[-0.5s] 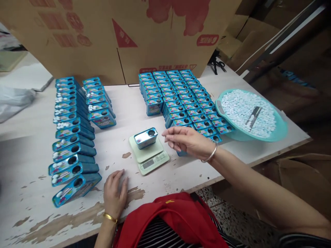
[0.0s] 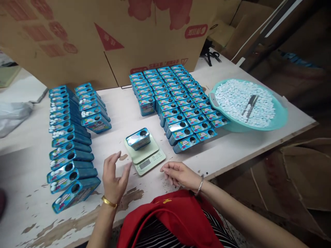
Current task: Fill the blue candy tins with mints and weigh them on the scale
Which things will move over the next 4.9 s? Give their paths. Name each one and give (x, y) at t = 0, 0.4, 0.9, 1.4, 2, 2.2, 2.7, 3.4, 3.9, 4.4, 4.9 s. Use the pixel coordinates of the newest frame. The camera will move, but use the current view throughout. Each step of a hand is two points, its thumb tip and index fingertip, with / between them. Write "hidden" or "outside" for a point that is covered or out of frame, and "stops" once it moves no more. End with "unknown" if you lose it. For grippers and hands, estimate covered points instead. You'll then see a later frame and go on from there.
blue candy tin: (138, 138) (139, 139) (142, 141) (137, 146) (131, 160) (131, 160) (131, 160) (131, 160) (131, 160) (131, 160) (133, 165)
handful of white mints: hidden hidden (157, 145) (158, 146) hidden hidden hidden (170, 186) (166, 184) (161, 183) (156, 180)
left hand: (129, 164)/(122, 153) (142, 145)/(130, 132) (137, 149)/(142, 138) (135, 150)/(133, 139) (122, 147)/(120, 136) (121, 140)/(123, 135) (112, 154)/(115, 147) (107, 176)/(110, 163) (108, 181)/(109, 168) (123, 175)/(113, 158) (131, 172)/(129, 163)
right hand: (163, 168)/(162, 172) (160, 144)/(158, 143) (160, 128)/(154, 136) (157, 135)/(152, 139) (168, 156)/(166, 151) (166, 159)/(164, 152) (159, 178)/(156, 167) (164, 176)/(167, 177) (163, 177)/(167, 179) (163, 177)/(166, 179) (152, 168)/(149, 173)

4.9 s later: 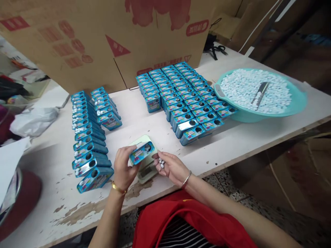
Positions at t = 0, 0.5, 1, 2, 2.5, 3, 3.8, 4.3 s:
blue candy tin: (141, 153) (140, 153) (143, 149) (156, 107) stops
blue candy tin: (110, 121) (110, 121) (110, 121) (109, 115) (123, 133) (137, 148) stops
handful of white mints: (162, 163) (161, 159) (163, 155) (178, 165) (185, 170) (186, 176) (147, 137) (150, 144)
left hand: (140, 158)/(137, 149) (133, 161)/(141, 152) (137, 156)/(144, 147) (125, 114)/(118, 109) (129, 134)/(124, 134) (134, 148)/(127, 141) (133, 185)/(129, 178) (130, 185)/(125, 177)
right hand: (158, 151)/(155, 159) (159, 146)/(155, 151) (158, 147)/(155, 148) (173, 155)/(169, 159) (181, 162)/(177, 162) (183, 176)/(182, 171) (140, 143)/(139, 143) (136, 138)/(138, 138)

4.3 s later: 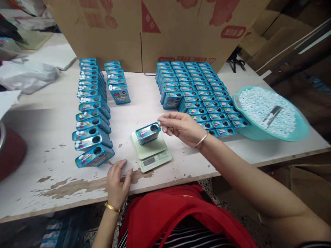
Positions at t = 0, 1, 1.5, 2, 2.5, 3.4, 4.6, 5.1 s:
blue candy tin: (148, 134) (152, 135) (145, 131) (146, 132) (146, 132) (150, 124) (177, 104) (177, 104)
blue candy tin: (120, 94) (120, 94) (120, 94) (120, 94) (120, 94) (120, 94) (142, 113) (152, 132)
handful of white mints: (169, 131) (168, 144) (179, 149) (184, 168) (189, 172) (185, 163) (190, 164) (191, 171)
left hand: (131, 169)/(127, 160) (146, 142)/(160, 133) (150, 138)/(143, 129) (181, 174)/(185, 166) (190, 179)/(188, 179) (157, 126)/(153, 115) (146, 112)/(140, 112) (184, 164)/(184, 158)
right hand: (160, 120)/(160, 122) (167, 132)/(165, 136) (177, 141)/(174, 140) (180, 159)/(177, 156) (183, 163)/(179, 161) (182, 155)/(180, 154) (186, 157)/(183, 155) (188, 162)/(184, 160)

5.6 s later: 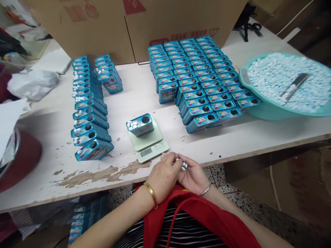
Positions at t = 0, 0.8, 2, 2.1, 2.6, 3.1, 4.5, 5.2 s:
handful of white mints: (184, 165) (169, 144) (166, 129) (168, 129) (185, 148) (171, 146) (170, 133) (178, 146)
left hand: (177, 168)/(181, 166) (164, 148)/(165, 148) (135, 131)/(136, 122) (131, 133)/(132, 125) (121, 137)/(120, 128) (144, 137)/(139, 116) (145, 117)/(145, 115) (157, 139)/(164, 124)
right hand: (177, 156)/(172, 153) (165, 136)/(159, 130) (168, 120)/(157, 114) (169, 120)/(158, 114) (184, 142)/(178, 136) (169, 138)/(161, 135) (167, 122)/(157, 116) (175, 134)/(166, 130)

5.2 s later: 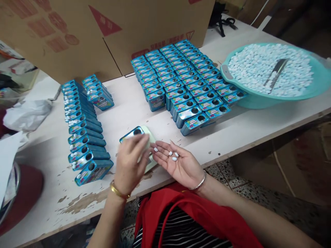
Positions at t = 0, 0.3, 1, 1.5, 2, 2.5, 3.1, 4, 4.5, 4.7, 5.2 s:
blue candy tin: (132, 136) (132, 136) (132, 136) (132, 136) (132, 136) (132, 136) (136, 136) (157, 106) stops
blue candy tin: (101, 100) (101, 100) (101, 100) (101, 100) (101, 100) (101, 100) (101, 100) (93, 98) (135, 139) (139, 138) (134, 139)
handful of white mints: (173, 156) (187, 168) (183, 169) (173, 161) (174, 162) (177, 163) (176, 162) (178, 159) (177, 161) (178, 165) (181, 170)
left hand: (152, 152)/(155, 138) (177, 169)/(181, 167) (179, 173)/(183, 169) (153, 153)/(155, 150) (135, 146)/(135, 143) (119, 148)/(118, 145) (142, 144)/(133, 127) (102, 99)/(98, 95) (133, 136)/(128, 138) (143, 141)/(139, 137) (178, 172)/(180, 169)
right hand: (169, 143)/(159, 142) (180, 156)/(172, 155) (177, 157)/(169, 158) (170, 152)/(163, 153) (172, 152)/(167, 154) (174, 154)/(170, 155) (173, 152)/(170, 156) (174, 149)/(172, 154) (175, 153)/(170, 156) (177, 156)/(170, 159) (184, 155)/(172, 157)

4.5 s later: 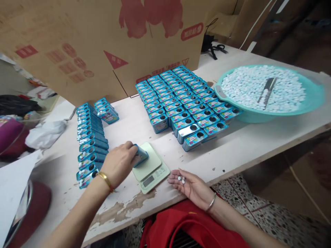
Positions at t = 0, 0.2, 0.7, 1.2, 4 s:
handful of white mints: (181, 179) (182, 184) (185, 189) (167, 172) hidden
left hand: (138, 154)/(133, 156) (147, 159)/(143, 155) (182, 192)/(184, 188) (166, 178)/(169, 174) (133, 189)/(131, 184)
right hand: (178, 170)/(173, 173) (180, 173)/(174, 177) (188, 172)/(175, 175) (173, 159)/(156, 162) (248, 69)/(246, 74)

